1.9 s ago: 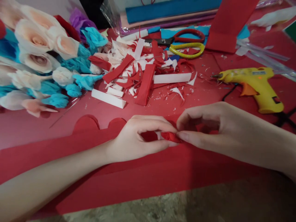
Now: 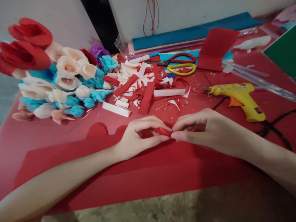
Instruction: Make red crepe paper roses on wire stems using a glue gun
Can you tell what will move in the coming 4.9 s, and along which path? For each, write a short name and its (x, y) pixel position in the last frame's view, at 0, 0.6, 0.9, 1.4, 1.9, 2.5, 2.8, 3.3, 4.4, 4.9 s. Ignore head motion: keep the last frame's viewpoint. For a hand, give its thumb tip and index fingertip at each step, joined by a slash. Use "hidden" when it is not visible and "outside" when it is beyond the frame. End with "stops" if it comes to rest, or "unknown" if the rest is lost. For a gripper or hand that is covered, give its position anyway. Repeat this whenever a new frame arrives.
red crepe paper rosebud on wire stem: (164, 132) (160, 127) (159, 126) (160, 128) (161, 130) (162, 130) (162, 131) (163, 132) (168, 128) (170, 130)
left hand: (166, 138)/(171, 133) (167, 134)/(169, 131) (167, 134)/(167, 131) (168, 136)/(168, 133) (167, 139)/(168, 134) (167, 139)/(169, 134) (168, 138)/(169, 134) (169, 139)/(170, 133) (166, 136)/(169, 135) (167, 140)/(169, 138)
right hand: (172, 135)/(173, 141) (173, 134)/(175, 142) (175, 134)/(171, 131) (177, 135)/(181, 139) (198, 111)/(194, 116) (183, 115)/(178, 118) (204, 89)/(198, 89) (188, 109)/(182, 92) (172, 139)/(168, 128) (171, 140)/(168, 132)

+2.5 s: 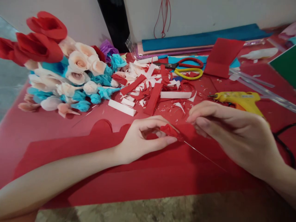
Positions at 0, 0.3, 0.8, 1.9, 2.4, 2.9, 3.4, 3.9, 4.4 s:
red crepe paper rosebud on wire stem: (170, 131) (171, 132) (170, 134) (177, 130) (179, 132) stops
right hand: (194, 118)/(189, 121) (216, 94)/(209, 95) (196, 113)/(192, 96) (181, 141)/(177, 130) (179, 142)/(177, 134) (181, 138)/(177, 134) (180, 136)/(176, 135) (181, 141)/(186, 129) (187, 142)/(186, 136)

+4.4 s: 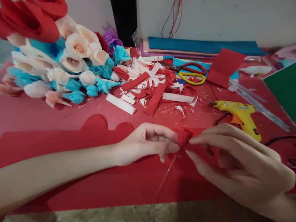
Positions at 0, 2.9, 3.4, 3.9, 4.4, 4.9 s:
right hand: (192, 148)/(194, 143) (193, 145)/(185, 149) (191, 144)/(186, 146) (203, 146)/(199, 151) (192, 157)/(193, 156) (194, 154)/(194, 158)

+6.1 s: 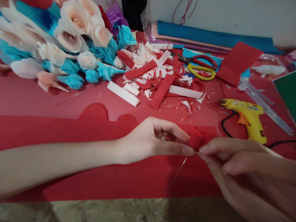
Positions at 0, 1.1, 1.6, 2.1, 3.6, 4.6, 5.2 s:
red crepe paper rosebud on wire stem: (197, 139) (200, 140) (199, 141) (198, 143) (196, 135) (189, 122) (189, 119)
left hand: (193, 154)/(190, 147) (195, 157)/(189, 149) (197, 160)/(188, 152) (194, 158)/(187, 151) (197, 151)/(184, 145) (188, 134)/(183, 130) (188, 132)/(183, 129)
right hand: (214, 160)/(211, 164) (215, 148)/(210, 151) (214, 149)/(207, 150) unknown

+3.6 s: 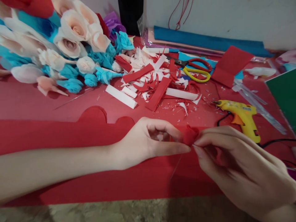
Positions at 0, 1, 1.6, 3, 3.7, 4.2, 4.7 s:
red crepe paper rosebud on wire stem: (190, 136) (183, 123) (183, 120) (185, 127) (182, 130) (180, 115) (210, 110)
left hand: (191, 150)/(180, 145) (183, 135)/(178, 131) (182, 133)/(178, 129) (184, 141)/(180, 138) (183, 143)/(179, 140) (183, 126)/(179, 120) (190, 142)/(195, 139)
right hand: (200, 143)/(198, 146) (210, 141)/(207, 145) (204, 122)/(208, 116) (208, 125)/(204, 128) (203, 121)/(204, 119) (190, 138)/(181, 132) (199, 138)/(196, 144)

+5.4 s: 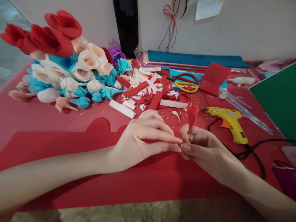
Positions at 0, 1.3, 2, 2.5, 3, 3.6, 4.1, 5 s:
red crepe paper rosebud on wire stem: (192, 115) (210, 118) (210, 112) (200, 114) (191, 113) (191, 112) (189, 155) (179, 155)
left hand: (176, 147)/(184, 146) (167, 122)/(166, 132) (165, 124)/(150, 129) (162, 121)/(171, 117) (166, 131)/(165, 131) (159, 138)/(158, 134) (174, 141)/(177, 132) (183, 159)/(183, 154)
right hand: (180, 144)/(186, 143) (184, 146)/(184, 142) (198, 131)/(203, 151) (184, 128)/(188, 144) (181, 126)/(177, 133) (184, 123)/(180, 137) (183, 141)/(172, 138) (178, 158)/(176, 165)

